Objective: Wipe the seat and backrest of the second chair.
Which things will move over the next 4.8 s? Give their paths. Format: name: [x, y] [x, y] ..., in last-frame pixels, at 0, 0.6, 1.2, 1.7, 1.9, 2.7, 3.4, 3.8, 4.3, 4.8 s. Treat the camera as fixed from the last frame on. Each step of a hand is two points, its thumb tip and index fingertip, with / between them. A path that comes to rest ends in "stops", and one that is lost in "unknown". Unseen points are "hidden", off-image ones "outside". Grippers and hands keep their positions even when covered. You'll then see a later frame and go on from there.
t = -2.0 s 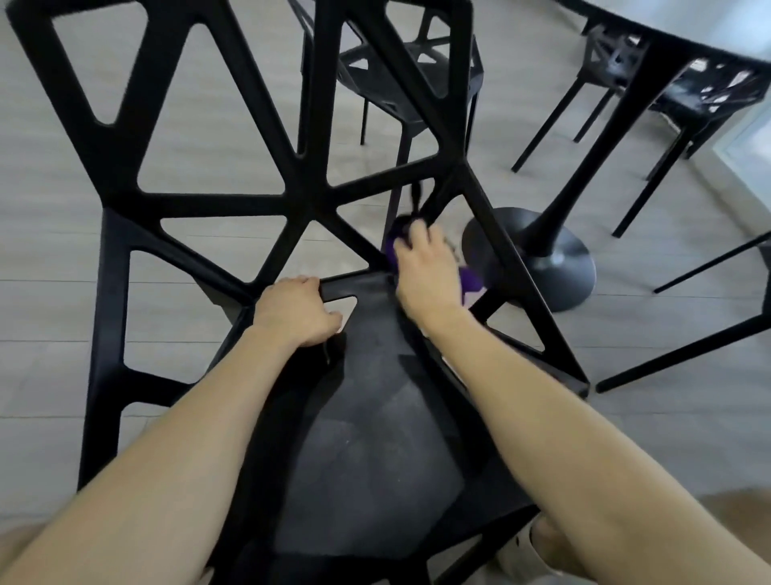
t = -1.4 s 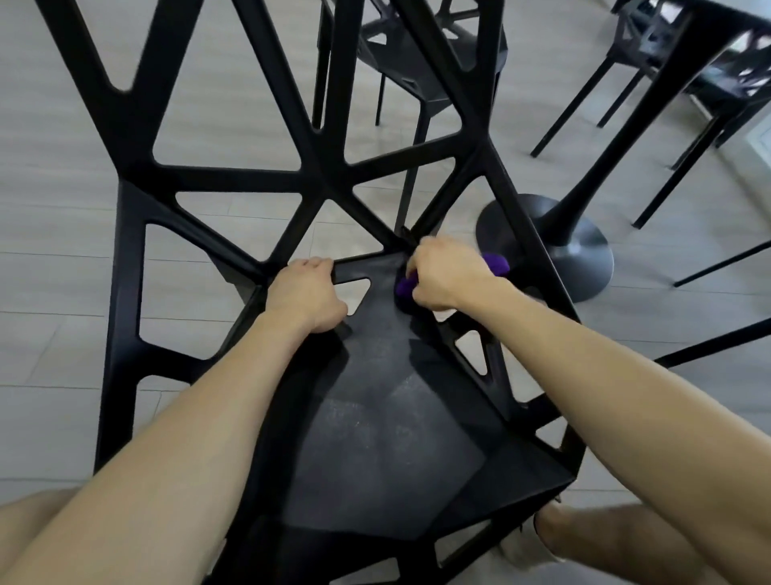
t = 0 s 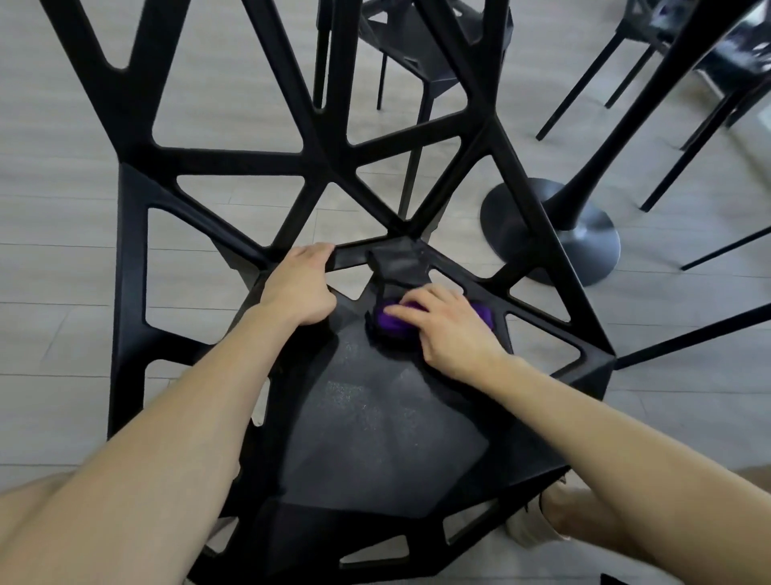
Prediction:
purple cleaning cloth: [416, 311] [428, 275] [338, 271] [311, 279] [308, 285] [300, 296] [249, 328] [274, 385] [255, 452] [313, 548]
left hand: [320, 293]/[332, 245] [299, 301]/[315, 251] [236, 334]/[237, 329] [233, 335]/[236, 330] [234, 339]/[234, 333] [132, 402]/[159, 396] [77, 389]/[152, 380] [91, 386]/[159, 384] [74, 415]/[156, 422] [109, 422]/[122, 389]
right hand: [429, 329]/[395, 306] [418, 291]/[410, 255] [336, 295]/[321, 256] [311, 293]/[294, 263] [303, 304]/[282, 270] [310, 316]/[284, 274] [255, 360]/[232, 315] [283, 408]/[238, 374] [270, 482]/[211, 446] [328, 582]/[265, 550]

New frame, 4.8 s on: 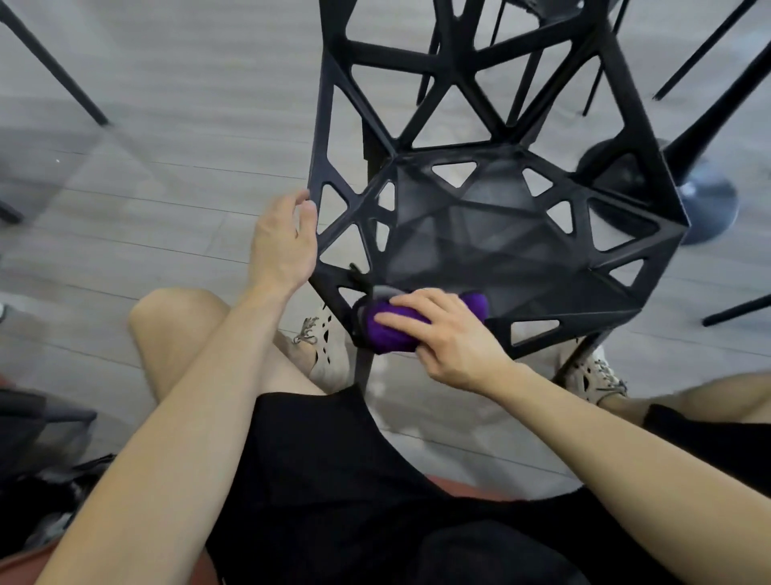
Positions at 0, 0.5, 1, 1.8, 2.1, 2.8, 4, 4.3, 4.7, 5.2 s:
black geometric lattice chair: [458, 157] [461, 157] [456, 153] [456, 153] [456, 153] [457, 164] [516, 172] stops
purple cleaning cloth: [416, 320] [461, 323] [523, 264] [483, 200] [473, 220] [464, 207] outside outside outside [503, 33]
left hand: [307, 205]/[309, 197] [345, 232]/[341, 227] [432, 248]/[443, 207] [472, 158]/[479, 158] [475, 168]/[473, 169] [328, 112]/[337, 99] outside outside outside outside
right hand: [423, 344]/[385, 313] [470, 338]/[433, 314] [535, 255]/[524, 242] [510, 205]/[512, 171] [525, 223]/[493, 207] [478, 179]/[464, 188] outside outside outside outside

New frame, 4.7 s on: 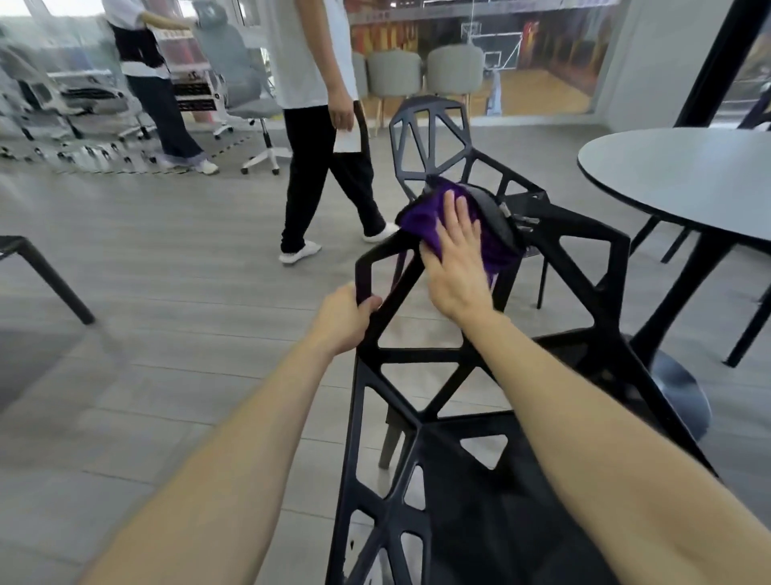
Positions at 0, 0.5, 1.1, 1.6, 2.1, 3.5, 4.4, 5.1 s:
purple cleaning cloth: [458, 227] [453, 350] [471, 309] [480, 321] [463, 362] [452, 412] [427, 362] [410, 266]
left hand: [375, 297]/[370, 308] [367, 294]/[357, 254] [406, 303]/[393, 234] [393, 309]/[386, 231] [361, 396]/[360, 363] [347, 410]/[352, 375] [345, 411]/[353, 376] [347, 411]/[359, 374]
right hand: [423, 241]/[429, 200] [478, 314]/[466, 319] [460, 344]/[458, 310] [460, 351]/[458, 313] [441, 376]/[449, 353] [446, 427]/[442, 411] [422, 354]/[440, 345] [389, 298]/[397, 255]

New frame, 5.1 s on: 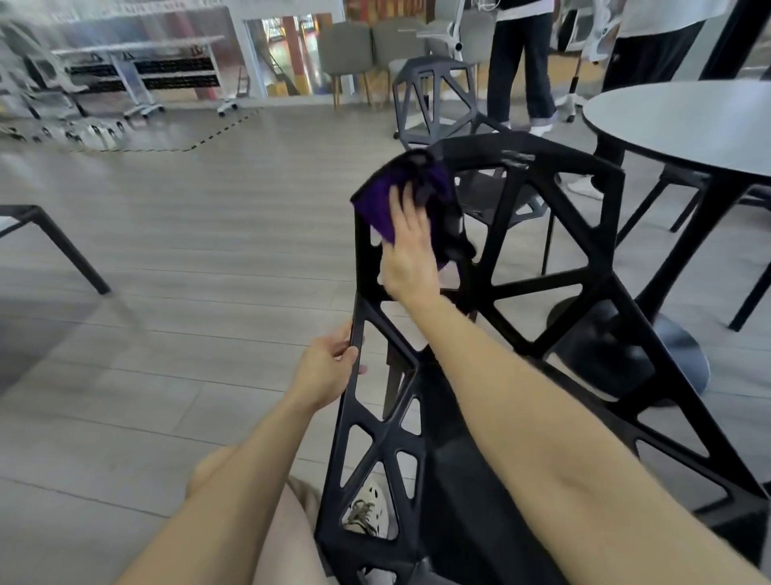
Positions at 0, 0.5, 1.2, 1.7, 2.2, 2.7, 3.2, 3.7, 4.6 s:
black geometric lattice chair: [482, 359] [482, 366] [485, 369] [492, 394] [493, 352] [485, 344] stops
purple cleaning cloth: [410, 207] [432, 173] [383, 281] [483, 357] [623, 148] [525, 173] [555, 175] [525, 171] [503, 241]
left hand: [349, 347]/[361, 313] [348, 347]/[366, 313] [348, 354]/[360, 321] [399, 343]/[404, 318] [443, 188]/[460, 153] [452, 192]/[448, 142] [454, 201]/[443, 149] [450, 206]/[443, 143] [452, 235]/[454, 168]
right hand: [389, 239]/[397, 197] [411, 197]/[429, 165] [384, 331]/[375, 302] [521, 333]/[502, 337] [578, 165]/[590, 148] [488, 157]/[512, 140] [535, 134]/[558, 144] [506, 145]/[526, 117] [479, 258]/[509, 217]

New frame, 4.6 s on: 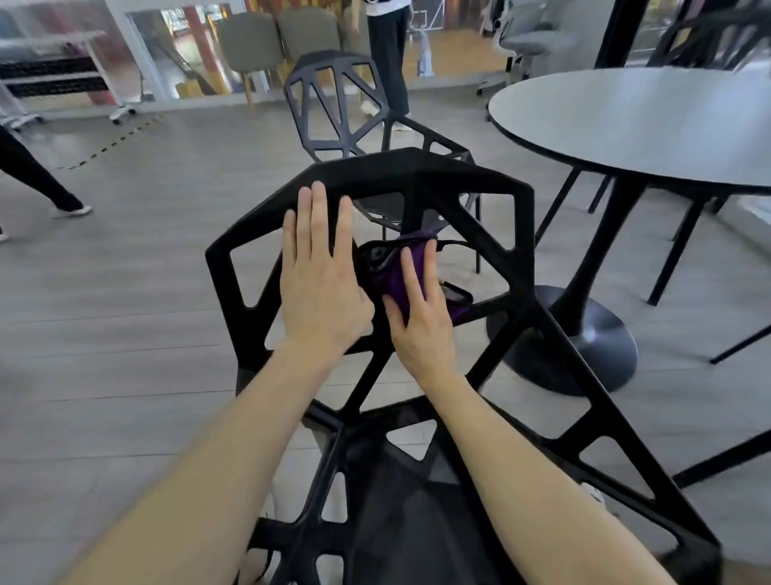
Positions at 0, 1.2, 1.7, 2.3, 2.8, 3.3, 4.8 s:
purple cleaning cloth: [412, 275] [415, 339] [404, 327] [471, 181] [466, 226] [510, 212] [509, 315]
left hand: [348, 279]/[335, 198] [354, 284]/[358, 285] [351, 284]/[353, 285] [399, 226]/[390, 166] [412, 209]/[414, 132] [422, 222]/[431, 140] [416, 228]/[429, 142]
right hand: [389, 296]/[414, 247] [411, 353]/[412, 327] [406, 356]/[411, 332] [470, 200]/[483, 160] [458, 233]/[455, 217] [521, 219]/[512, 197] [525, 316]/[520, 284]

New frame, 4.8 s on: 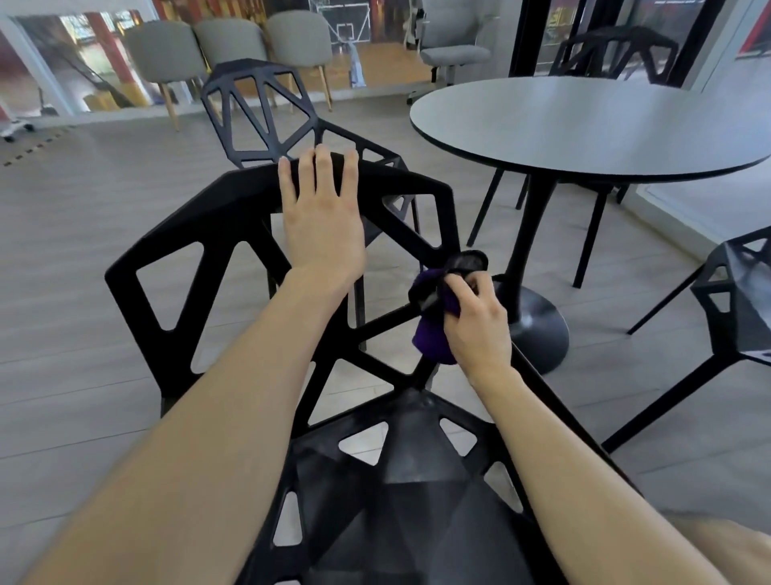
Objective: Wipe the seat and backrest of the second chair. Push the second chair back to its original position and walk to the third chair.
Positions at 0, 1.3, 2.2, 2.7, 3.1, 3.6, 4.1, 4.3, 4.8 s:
black geometric lattice chair: [361, 413] [377, 520] [370, 387] [326, 325] [284, 301] [298, 288] [306, 289] [297, 291] [327, 326]
purple cleaning cloth: [443, 308] [432, 465] [466, 417] [489, 407] [376, 457] [248, 336] [204, 290] [191, 294] [259, 551]
left hand: [343, 230]/[345, 144] [396, 495]/[387, 478] [330, 392]/[352, 377] [210, 264]/[244, 280] [165, 229]/[230, 258] [271, 213]/[308, 236] [250, 232]/[316, 246] [242, 234]/[299, 245] [84, 411]/[207, 358]
right hand: [458, 307]/[451, 277] [460, 422]/[483, 421] [479, 419]/[477, 398] [533, 424]/[546, 351] [476, 456]/[444, 286] [221, 263]/[278, 341] [144, 284]/[157, 301] [133, 288]/[143, 309] outside

